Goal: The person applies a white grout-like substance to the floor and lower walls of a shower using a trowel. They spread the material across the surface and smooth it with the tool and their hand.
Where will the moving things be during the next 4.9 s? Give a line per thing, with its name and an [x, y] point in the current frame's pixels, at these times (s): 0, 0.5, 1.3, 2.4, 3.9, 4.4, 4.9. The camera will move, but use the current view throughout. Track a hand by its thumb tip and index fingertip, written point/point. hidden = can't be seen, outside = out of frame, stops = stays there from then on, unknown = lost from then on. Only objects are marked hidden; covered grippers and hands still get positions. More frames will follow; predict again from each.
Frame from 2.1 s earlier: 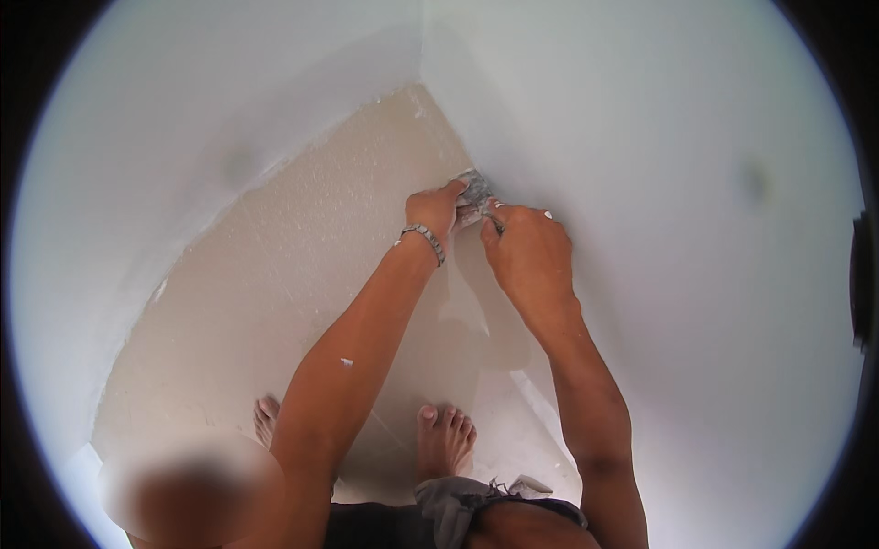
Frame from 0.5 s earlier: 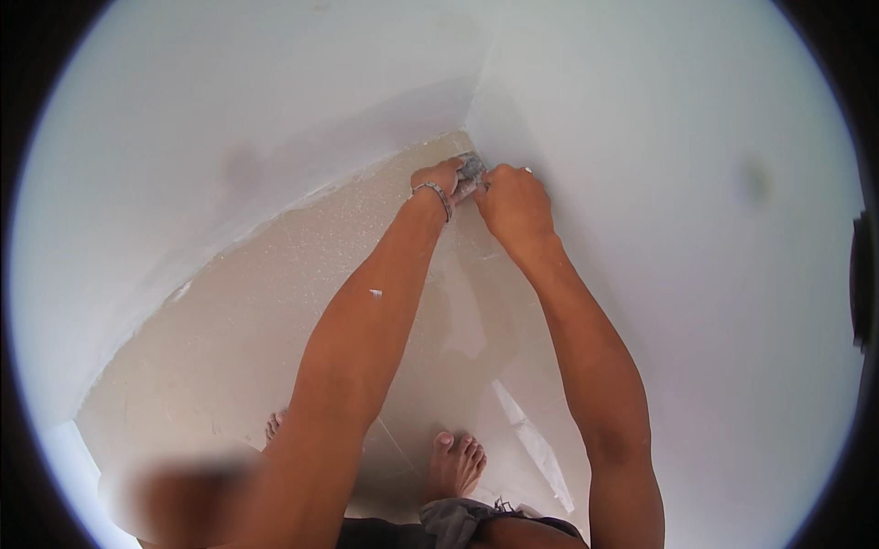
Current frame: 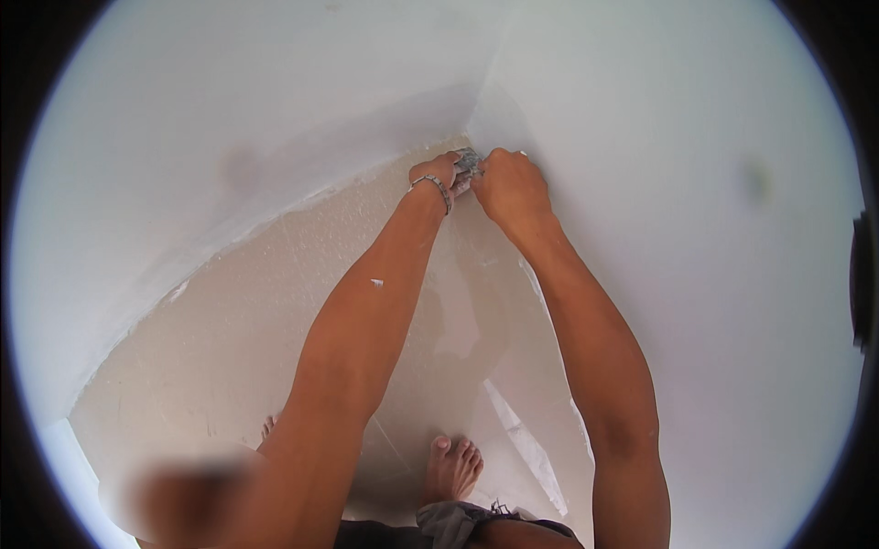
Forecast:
plaster-stained putty knife with black and orange handle: [477, 169] [474, 167] [531, 280] [506, 260] [494, 212] [456, 400] [438, 355]
left hand: [457, 152]/[460, 156] [459, 151]/[462, 156] [510, 264]/[514, 272] [470, 267]/[467, 315] [360, 440]/[355, 440] [414, 395]/[415, 390] [400, 390]/[399, 385]
right hand: [479, 182]/[489, 172] [477, 177]/[492, 168] [536, 299]/[538, 279] [512, 278]/[513, 263] [501, 222]/[507, 209] [474, 406]/[465, 391] [407, 385]/[407, 375]

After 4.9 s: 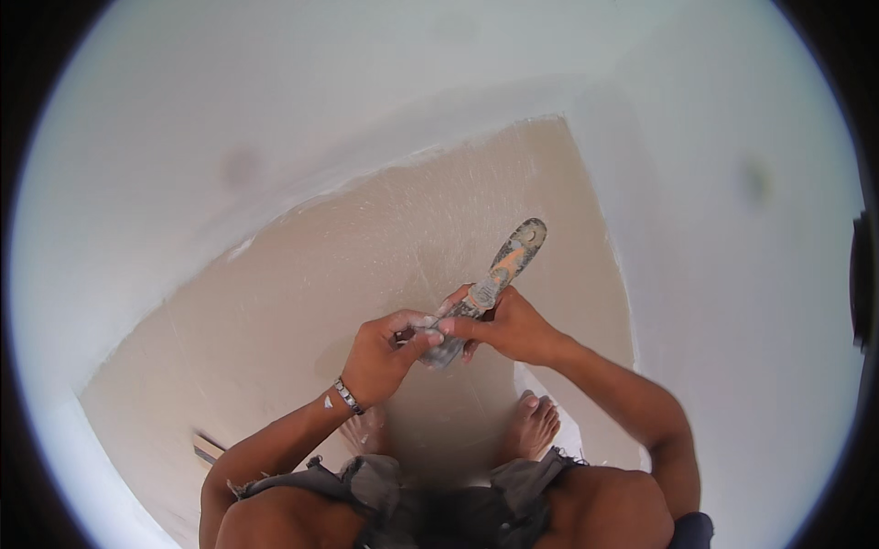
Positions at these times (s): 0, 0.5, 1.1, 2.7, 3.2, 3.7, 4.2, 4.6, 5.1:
plaster-stained putty knife with black and orange handle: [485, 292] [583, 220] [573, 211] [587, 222] [563, 227] [477, 267] [590, 252] [595, 223] [580, 221]
left hand: [434, 336]/[433, 330] [199, 387]/[198, 400] [230, 400]/[213, 394] [394, 430]/[402, 403] unknown
right hand: [446, 329]/[444, 317] [554, 226]/[553, 226] [548, 204]/[551, 209] [549, 227]/[558, 233] [526, 236]/[532, 245] [443, 281]/[452, 289] [547, 251]/[552, 257] [560, 226]/[565, 228] [541, 232]/[545, 235]

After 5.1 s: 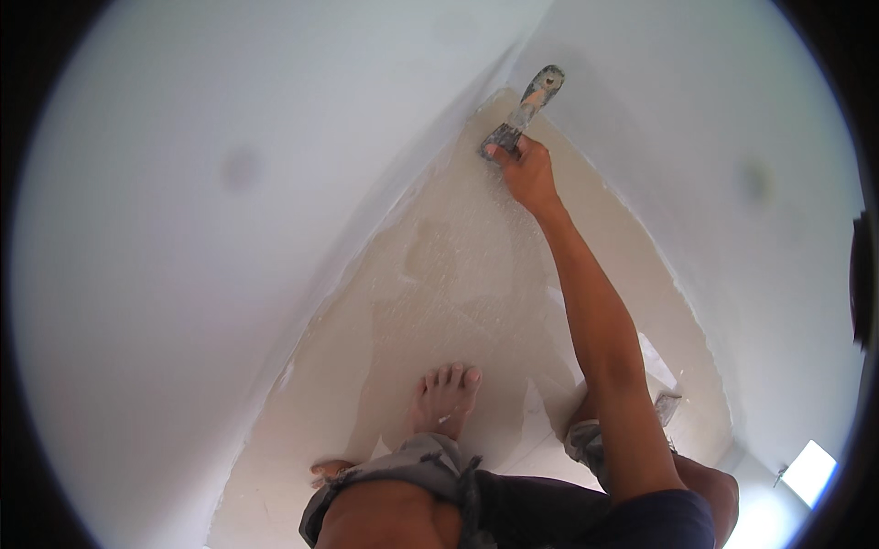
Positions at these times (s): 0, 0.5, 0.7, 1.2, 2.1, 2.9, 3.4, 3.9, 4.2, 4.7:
plaster-stained putty knife with black and orange handle: [521, 115] [457, 226] [434, 269] [534, 107] [423, 269] [534, 110] [450, 267] [524, 127] [518, 119] [440, 281]
left hand: [458, 400]/[460, 365] [460, 395]/[458, 364] [462, 392]/[458, 363] [466, 381]/[453, 360] [469, 383]/[456, 369] [464, 377]/[454, 360] [464, 380]/[452, 361] stops
right hand: [489, 148]/[495, 148] [435, 260]/[446, 256] [420, 293]/[430, 285] [495, 133]/[502, 134] [412, 288]/[423, 282] [502, 139]/[508, 141] [436, 292]/[448, 286] [486, 157]/[492, 159] [482, 149]/[486, 149] [423, 304]/[435, 294]

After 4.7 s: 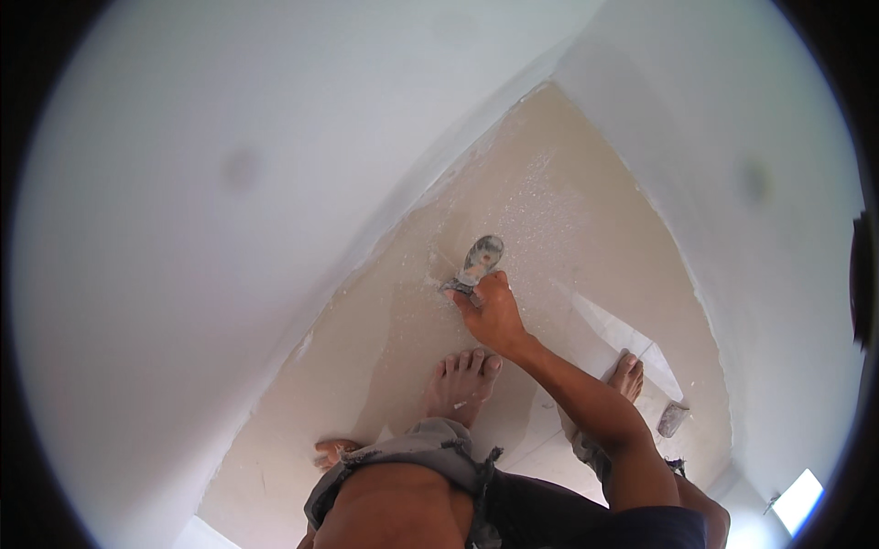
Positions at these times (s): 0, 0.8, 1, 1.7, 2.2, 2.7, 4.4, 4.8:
plaster-stained putty knife with black and orange handle: [472, 270] [467, 259] [548, 159] [483, 248] [594, 106] [574, 130] [530, 229] [549, 137]
right hand: [453, 292]/[465, 284] [454, 274]/[467, 271] [506, 182]/[512, 183] [469, 265]/[474, 259] [562, 132]/[565, 132] [547, 160]/[551, 165] [502, 246]/[506, 241] [519, 169]/[524, 171]

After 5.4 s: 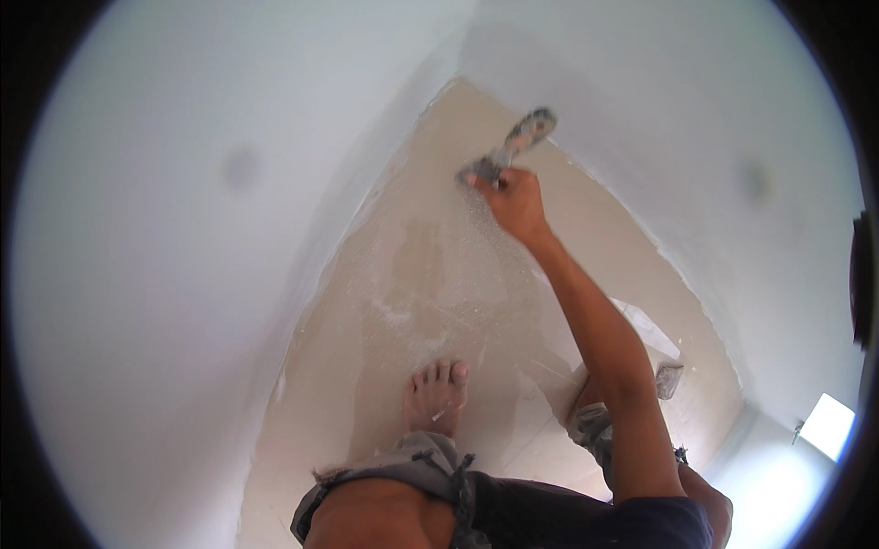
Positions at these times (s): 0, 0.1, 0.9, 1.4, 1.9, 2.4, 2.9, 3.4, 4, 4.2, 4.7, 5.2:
plaster-stained putty knife with black and orange handle: [503, 154] [506, 115] [504, 261] [500, 96] [503, 323] [495, 102] [507, 290] [497, 125] [488, 341] [507, 251] [500, 194] [507, 205]
right hand: [468, 180]/[484, 189] [471, 146]/[487, 152] [475, 281]/[490, 282] [479, 134]/[506, 138] [486, 336]/[490, 324] [471, 142]/[492, 145] [482, 307]/[496, 305] [470, 162]/[481, 160] [471, 349]/[473, 333] [475, 272]/[483, 264] [472, 227]/[483, 224] [478, 239]/[491, 238]

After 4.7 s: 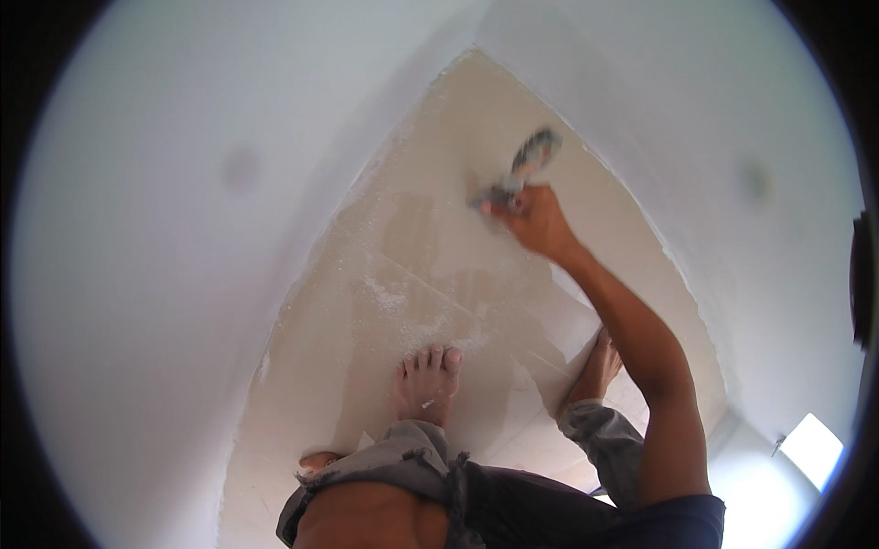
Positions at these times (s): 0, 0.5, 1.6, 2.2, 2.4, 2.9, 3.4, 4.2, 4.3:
plaster-stained putty knife with black and orange handle: [516, 176] [523, 189] [514, 96] [464, 328] [502, 164] [449, 291] [469, 259] [480, 259] [483, 244]
right hand: [484, 208]/[495, 206] [490, 222]/[503, 222] [483, 133]/[493, 132] [455, 317]/[454, 309] [469, 190]/[481, 192] [430, 310]/[435, 296] [449, 284]/[446, 270] [468, 269]/[477, 264] [471, 257]/[480, 255]

